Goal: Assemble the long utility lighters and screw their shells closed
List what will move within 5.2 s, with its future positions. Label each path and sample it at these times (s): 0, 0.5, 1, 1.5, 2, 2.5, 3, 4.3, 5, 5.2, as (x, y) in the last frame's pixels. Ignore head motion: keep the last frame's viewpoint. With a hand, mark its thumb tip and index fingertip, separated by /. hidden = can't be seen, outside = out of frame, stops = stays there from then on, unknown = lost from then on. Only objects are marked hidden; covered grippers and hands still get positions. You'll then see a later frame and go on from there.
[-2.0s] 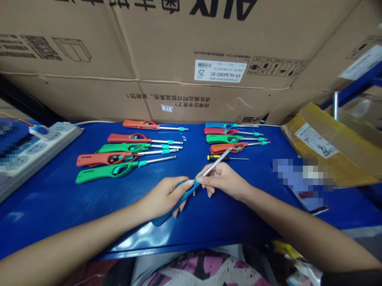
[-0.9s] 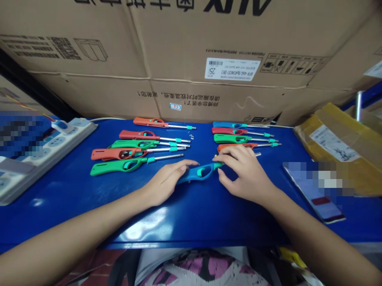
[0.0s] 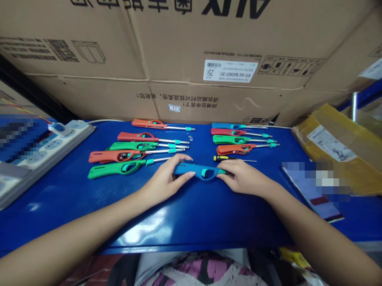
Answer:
blue utility lighter: (208, 172) (214, 174) (216, 181) (215, 182) (216, 182) (224, 186) (226, 185) (226, 185) (223, 184) (222, 185)
black and yellow screwdriver: (230, 159) (230, 159) (224, 159) (217, 135) (204, 126) (223, 143) (223, 157) (223, 160) (228, 170) (226, 172)
tiny silver screw: hidden hidden hidden hidden hidden (194, 157) (198, 175) (197, 179) (196, 185) hidden
left hand: (193, 172)/(190, 160) (190, 179)/(192, 170) (192, 186)/(195, 174) (191, 190)/(192, 180) (192, 190)/(193, 181) (203, 198)/(203, 182) (197, 179)/(199, 171) (198, 181)/(198, 182) (201, 196)/(204, 179) (200, 197)/(204, 181)
right hand: (216, 174)/(218, 178) (226, 177)/(227, 176) (220, 162)/(218, 156) (210, 136)/(213, 128) (199, 127)/(202, 122) (240, 126)/(236, 133) (230, 144)/(231, 147) (230, 146)/(234, 148) (234, 157)/(239, 154) (226, 165)/(232, 160)

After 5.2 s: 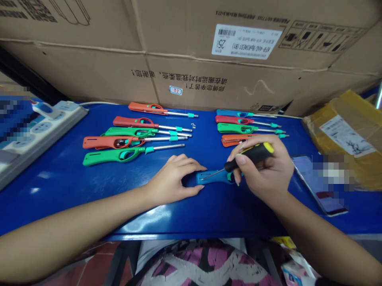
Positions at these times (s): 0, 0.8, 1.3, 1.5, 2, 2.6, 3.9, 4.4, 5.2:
black and yellow screwdriver: (235, 164) (232, 166) (232, 167) (232, 167) (232, 170) (231, 169) (230, 169) (227, 169) (226, 164)
right hand: (237, 155)/(245, 150) (227, 164)/(237, 156) (225, 167)/(235, 157) (225, 165)/(235, 157) (224, 177)/(240, 152) (229, 172)/(233, 148) (235, 176)/(235, 144) (241, 176)/(241, 136) (236, 171)/(234, 134)

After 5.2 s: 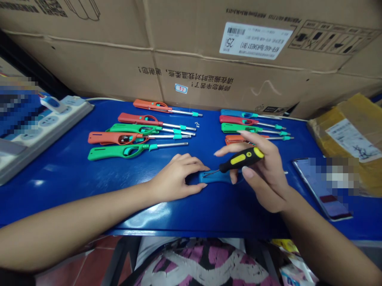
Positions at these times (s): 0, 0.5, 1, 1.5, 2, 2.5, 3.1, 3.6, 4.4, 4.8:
blue utility lighter: (228, 176) (219, 181) (208, 180) (229, 180) (229, 184) (219, 179) (227, 177) (215, 179) (212, 181) (211, 180)
black and yellow screwdriver: (232, 164) (220, 170) (213, 172) (233, 169) (231, 172) (234, 178) (221, 164) (228, 168) (231, 178) (231, 178)
left hand: (206, 186)/(211, 173) (205, 187)/(209, 175) (185, 190)/(198, 165) (206, 192)/(212, 175) (206, 192)/(215, 178) (209, 192)/(214, 174) (209, 192)/(214, 177) (206, 190)/(215, 178) stops
right hand: (241, 171)/(242, 134) (226, 176)/(222, 151) (218, 181)/(216, 167) (232, 174)/(240, 144) (230, 180)/(235, 157) (232, 189)/(237, 156) (222, 170)/(206, 147) (220, 173)/(216, 150) (236, 186)/(218, 166) (242, 189)/(219, 162)

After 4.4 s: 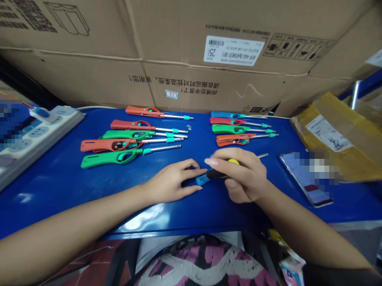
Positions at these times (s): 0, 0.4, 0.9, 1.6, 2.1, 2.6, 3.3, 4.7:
blue utility lighter: (205, 180) (204, 179) (212, 177) (219, 173) (208, 178) stops
black and yellow screwdriver: (216, 172) (216, 172) (213, 168) (214, 162) (213, 167) (214, 170) (213, 165) (211, 166)
right hand: (222, 180)/(203, 162) (226, 181)/(205, 159) (224, 171)/(206, 155) (227, 163)/(205, 141) (214, 170)/(202, 154) (210, 180)/(203, 158) (209, 174)/(206, 152) (218, 172)/(201, 153)

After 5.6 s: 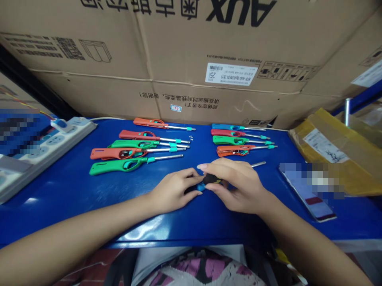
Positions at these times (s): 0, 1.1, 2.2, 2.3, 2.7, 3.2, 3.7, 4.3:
blue utility lighter: (202, 187) (212, 182) (204, 186) (206, 185) (206, 185) (211, 182) (221, 179) (221, 179)
black and yellow screwdriver: (210, 180) (212, 170) (214, 174) (214, 173) (213, 173) (214, 169) (212, 174) (212, 174)
right hand: (207, 186)/(198, 170) (215, 179)/(202, 160) (205, 180)/(208, 163) (211, 179)/(206, 161) (210, 180)/(203, 162) (216, 176)/(203, 151) (206, 182)/(200, 159) (203, 182)/(202, 165)

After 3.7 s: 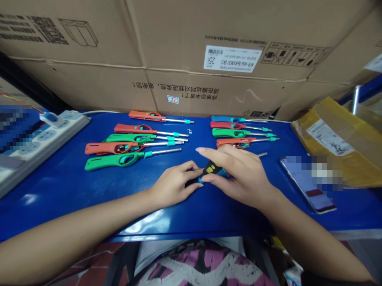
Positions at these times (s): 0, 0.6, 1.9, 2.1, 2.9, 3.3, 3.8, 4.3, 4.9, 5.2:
blue utility lighter: (221, 172) (220, 172) (225, 169) (226, 169) (189, 135) (223, 115) (235, 115) stops
black and yellow screwdriver: (211, 168) (211, 168) (254, 129) (233, 133) (241, 130) (241, 134) (240, 135) (241, 135) (247, 129) (249, 146)
red utility lighter: (237, 126) (237, 126) (237, 126) (237, 126) (237, 126) (237, 126) (237, 126) (237, 126) (241, 130) (232, 131)
left hand: (201, 183)/(208, 174) (201, 183)/(207, 176) (201, 185)/(206, 169) (203, 185)/(205, 168) (163, 152)/(163, 137) (207, 125)/(206, 120) (222, 121)/(221, 114) unknown
right hand: (205, 177)/(198, 153) (201, 176)/(200, 159) (251, 128)/(247, 106) (234, 136)/(222, 130) (236, 131)/(234, 130) (236, 137)/(237, 137) (237, 138)/(237, 137) (237, 138)/(237, 137) (244, 130)/(240, 131) (241, 158)/(242, 148)

